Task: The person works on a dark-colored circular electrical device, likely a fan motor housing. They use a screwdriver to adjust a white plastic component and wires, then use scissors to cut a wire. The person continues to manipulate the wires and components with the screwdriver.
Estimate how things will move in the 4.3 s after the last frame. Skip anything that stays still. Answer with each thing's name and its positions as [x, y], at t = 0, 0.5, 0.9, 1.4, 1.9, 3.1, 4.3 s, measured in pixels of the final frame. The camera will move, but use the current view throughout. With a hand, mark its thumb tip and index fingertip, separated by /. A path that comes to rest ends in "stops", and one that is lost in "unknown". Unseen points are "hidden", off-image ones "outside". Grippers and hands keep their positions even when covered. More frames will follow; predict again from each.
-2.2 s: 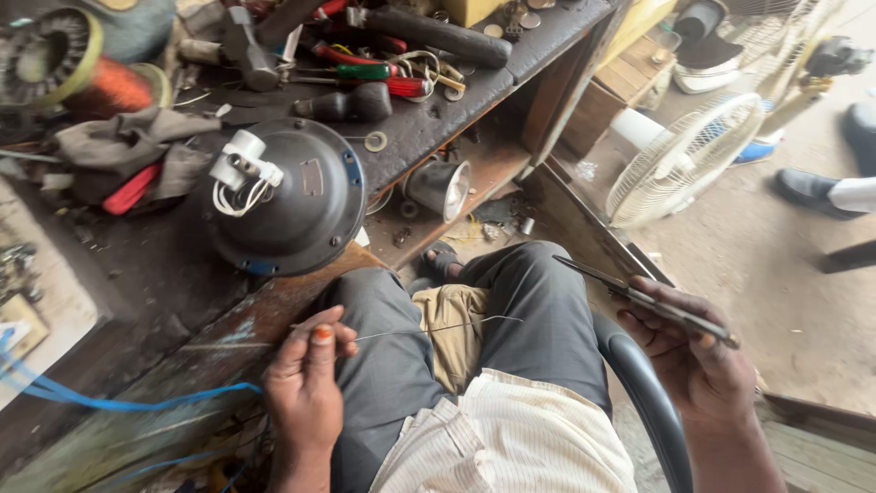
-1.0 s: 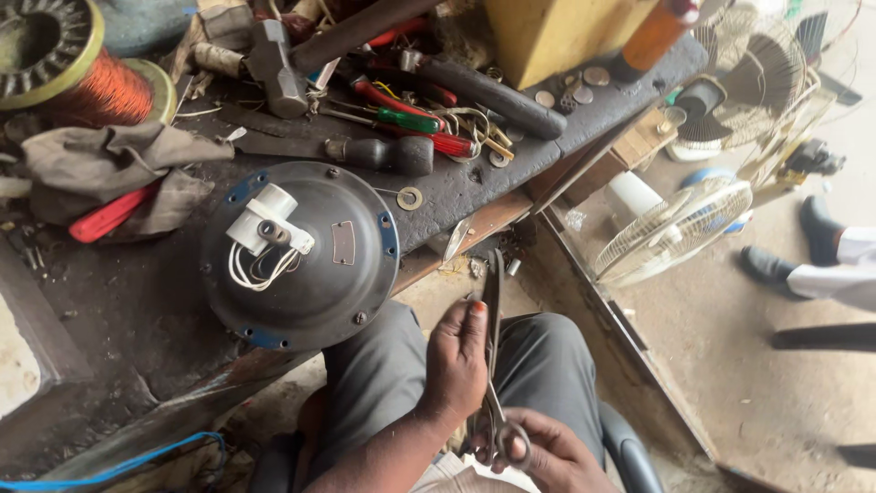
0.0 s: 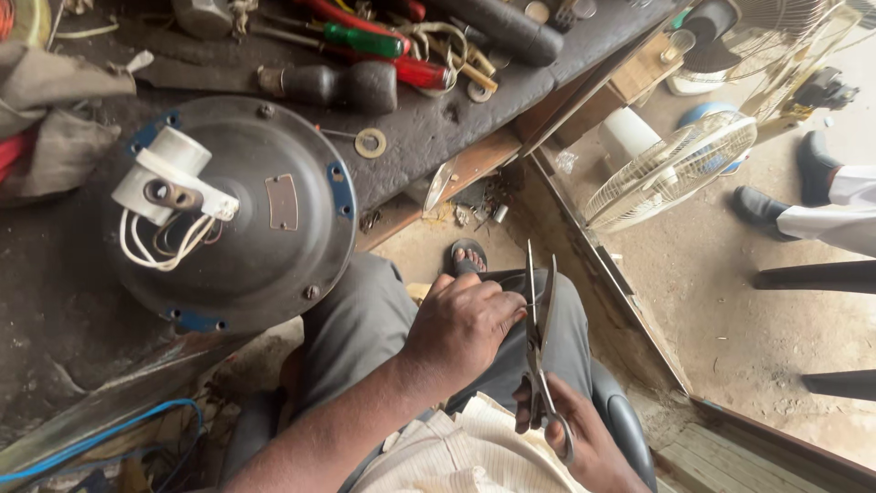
large metal scissors: [535, 349] [535, 343] [531, 343] [545, 347] [531, 351] [536, 326] [514, 322]
thin piece of wire: [526, 310] [523, 310] [519, 311] [494, 300] hidden hidden hidden
left hand: [520, 318]/[516, 310] [515, 320]/[514, 317] [509, 321]/[508, 317] [503, 308]/[503, 306] [531, 373]/[543, 338] [504, 345]/[518, 315] [503, 353]/[511, 307]
right hand: [554, 431]/[521, 392] [543, 425]/[523, 401] [532, 417]/[524, 406] [579, 427]/[530, 410] [563, 412]/[529, 405] [533, 345]/[535, 337] [536, 437]/[511, 397]

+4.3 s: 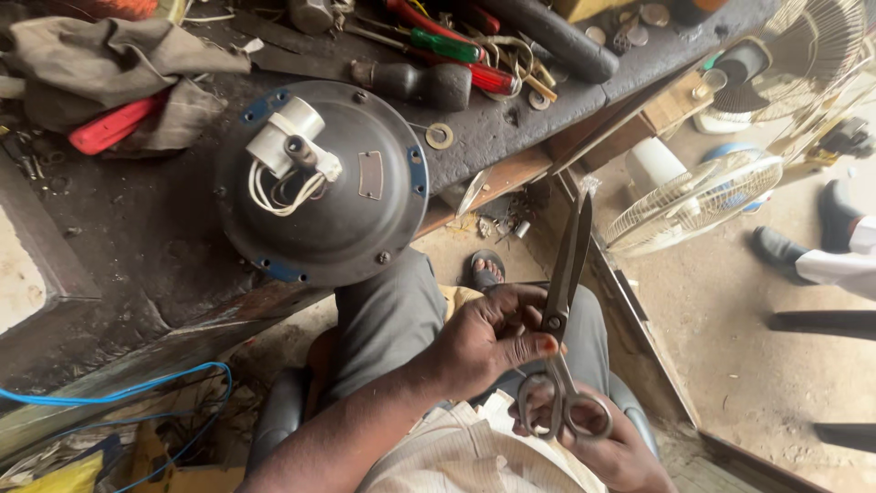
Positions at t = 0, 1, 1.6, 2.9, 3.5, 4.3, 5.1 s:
large metal scissors: [554, 325] [611, 355] [559, 349] [550, 354] [552, 332] [556, 312] [547, 315]
thin piece of wire: hidden [516, 286] [533, 322] [528, 333] [521, 319] [527, 338] [514, 328]
left hand: [547, 348]/[556, 307] [507, 303]/[517, 286] [534, 349]/[545, 337] [533, 351]/[548, 345] [532, 325]/[537, 319] [539, 310]/[549, 303] [526, 313]/[537, 308]
right hand: [565, 437]/[540, 399] [569, 410]/[587, 373] [526, 412]/[561, 366] [539, 378]/[561, 385] [543, 363]/[570, 372] [533, 357]/[581, 347] [546, 338]/[572, 354]

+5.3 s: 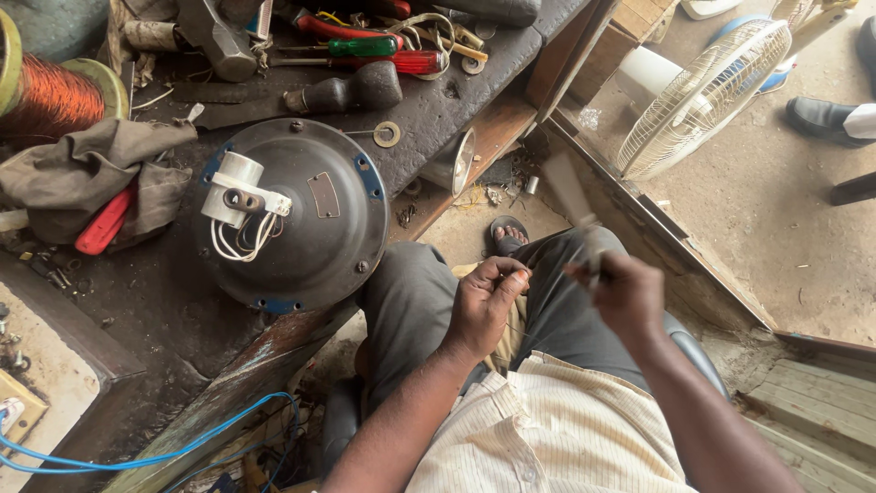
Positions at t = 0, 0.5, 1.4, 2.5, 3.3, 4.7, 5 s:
large metal scissors: [586, 230] [565, 280] [552, 285] [547, 281] [524, 121] outside outside
thin piece of wire: [521, 290] [515, 311] [506, 287] [501, 290] [498, 333] [586, 321] [593, 315]
left hand: [520, 275]/[527, 272] [519, 271]/[521, 270] [526, 285]/[523, 279] [520, 284]/[522, 278] [486, 279]/[489, 284] [576, 327]/[577, 316] [582, 321]/[586, 311]
right hand: [575, 267]/[587, 279] [557, 340]/[589, 304] [545, 326]/[580, 316] [565, 303]/[581, 312] [580, 188]/[583, 171] [595, 327]/[597, 315] [599, 324]/[607, 313]

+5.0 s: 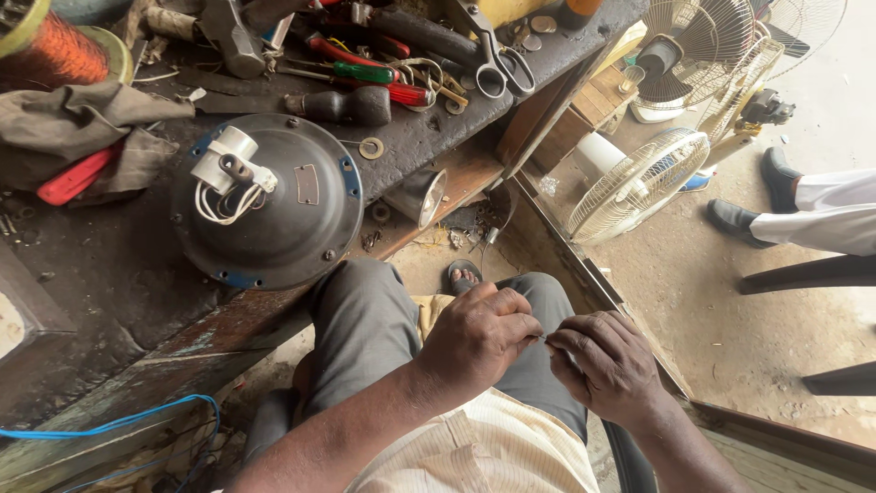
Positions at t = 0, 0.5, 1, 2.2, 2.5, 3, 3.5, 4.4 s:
thin piece of wire: [542, 338] [538, 336] [528, 332] [536, 332] [535, 328] [534, 327] [523, 329] [528, 345]
left hand: [532, 343]/[536, 332] [523, 338]/[528, 330] [522, 327]/[515, 323] [520, 332]/[523, 328] [523, 326]/[521, 328] [522, 328]/[522, 328] [519, 330]/[516, 327] [522, 348]/[518, 341]
right hand: [546, 349]/[555, 337] [545, 345]/[549, 338] [532, 340]/[538, 333] [540, 337]/[549, 331] [544, 337]/[547, 327] [547, 329]/[546, 322] [548, 343]/[548, 325] [537, 354]/[538, 345]

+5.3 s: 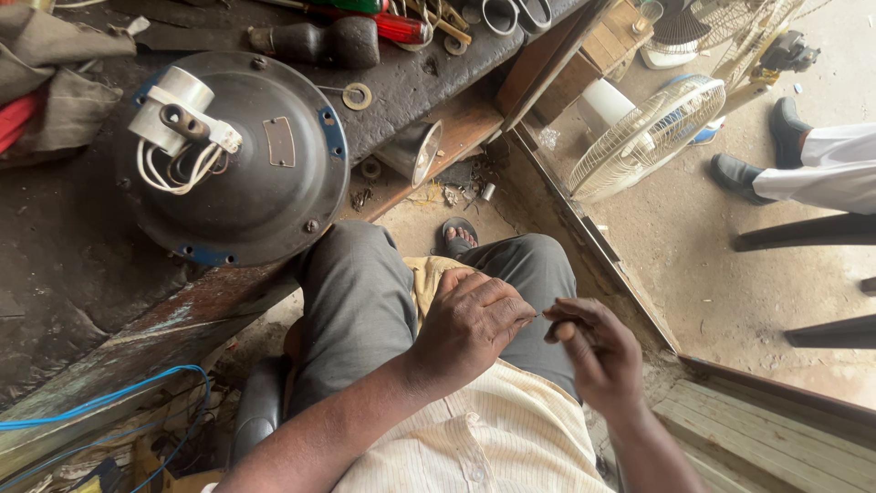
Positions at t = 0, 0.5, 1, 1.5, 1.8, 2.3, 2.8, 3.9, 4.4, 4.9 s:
thin piece of wire: [537, 316] [533, 328] [529, 330] [526, 327] [520, 325] [516, 318] [514, 317] [406, 298] [146, 245] [184, 255]
green-handled screwdriver: [342, 4] [342, 4] [342, 4] [342, 4] [342, 4] [342, 4] [342, 4] [342, 4] [364, 1] outside
left hand: [528, 326]/[529, 318] [525, 334]/[526, 323] [524, 333]/[523, 323] [522, 335]/[519, 324] [518, 333]/[514, 323] [508, 327]/[503, 316] [503, 327]/[500, 318] [401, 314]/[386, 306] [126, 250]/[102, 246] [161, 268]/[149, 263]
right hand: [558, 333]/[556, 306] [549, 335]/[542, 323] [542, 334]/[538, 323] [535, 330]/[531, 323] [530, 329]/[529, 325] [523, 336]/[534, 304] [530, 329]/[547, 282] [467, 243]/[473, 186] [369, 11]/outside [385, 12]/[376, 10]

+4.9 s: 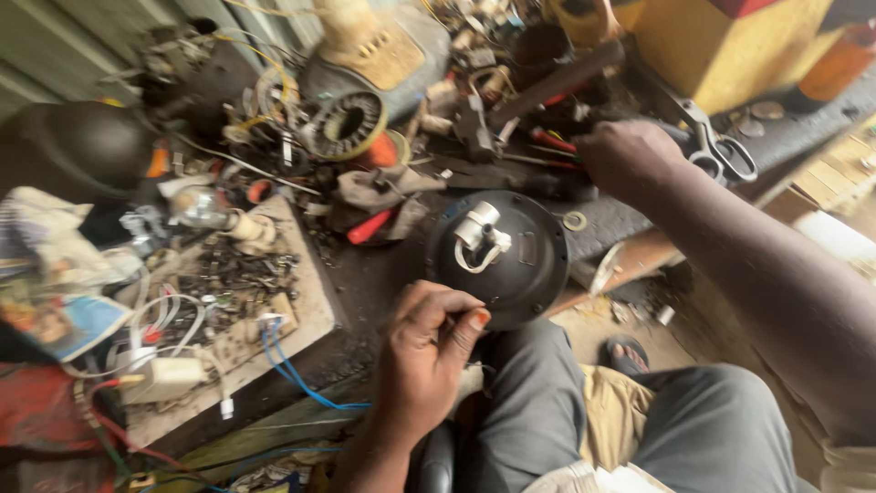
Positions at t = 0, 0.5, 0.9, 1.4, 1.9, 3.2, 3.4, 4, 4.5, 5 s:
thin piece of wire: [493, 308] [564, 330] [631, 393] [638, 411] [610, 335] [556, 177] stops
green-handled screwdriver: [582, 151] [700, 380] [678, 415] [668, 406] [780, 391] [601, 311] [592, 300] stops
left hand: [482, 313]/[475, 310] [541, 333]/[532, 330] [627, 390]/[620, 373] [636, 431]/[621, 422] [620, 317]/[610, 315] [556, 185]/[534, 217] [557, 185]/[532, 217] [559, 187]/[533, 219] stops
right hand: [600, 161]/[592, 159] [658, 389]/[656, 358] [638, 419]/[639, 408] [646, 433]/[648, 418] [734, 401]/[741, 367] [605, 333]/[616, 309] [598, 325]/[600, 300] [599, 314]/[602, 296] [595, 322]/[594, 298] [575, 311]/[596, 283]

